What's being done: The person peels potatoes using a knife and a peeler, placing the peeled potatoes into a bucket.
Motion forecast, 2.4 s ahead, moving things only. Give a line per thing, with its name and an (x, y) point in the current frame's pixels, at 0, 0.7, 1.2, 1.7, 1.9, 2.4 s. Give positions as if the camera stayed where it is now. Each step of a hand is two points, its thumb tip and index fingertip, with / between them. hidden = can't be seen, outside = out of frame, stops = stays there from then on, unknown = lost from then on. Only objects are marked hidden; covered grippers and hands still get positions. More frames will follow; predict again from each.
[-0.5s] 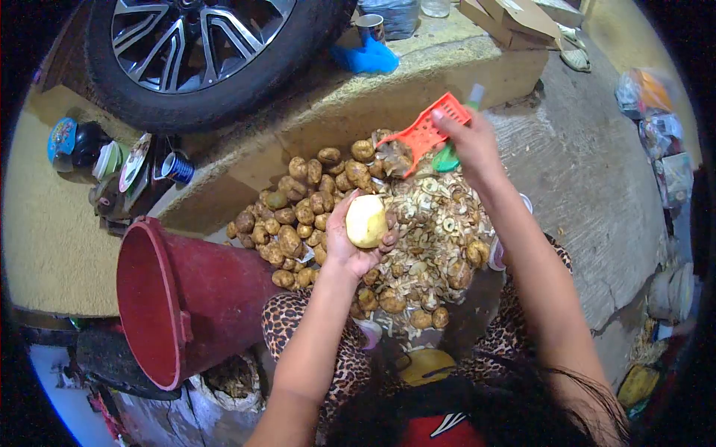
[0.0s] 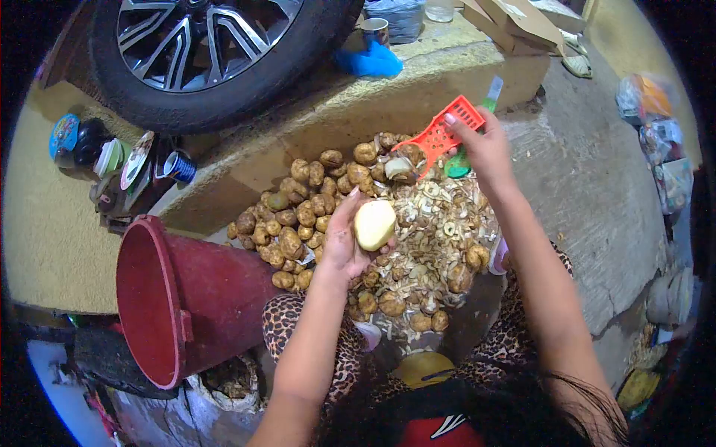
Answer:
partly peeled potato: (375, 225) (360, 199) (342, 202) (357, 210) stops
orange plastic peeler: (440, 136) (433, 164) (429, 162) (388, 185) (412, 160) (402, 165)
green-handled knife: (474, 129) (462, 143) (462, 137) (425, 172) (448, 151) (435, 157)
left hand: (358, 198)/(382, 202) (364, 218)/(354, 176) (312, 185)/(343, 177) (335, 184)/(364, 186) (333, 192)/(362, 192) (328, 190)/(352, 189)
right hand: (449, 117)/(453, 120) (437, 139)/(440, 137) (429, 152)/(442, 152) (396, 165)/(400, 162) (421, 143)/(426, 141) (412, 146)/(414, 148)

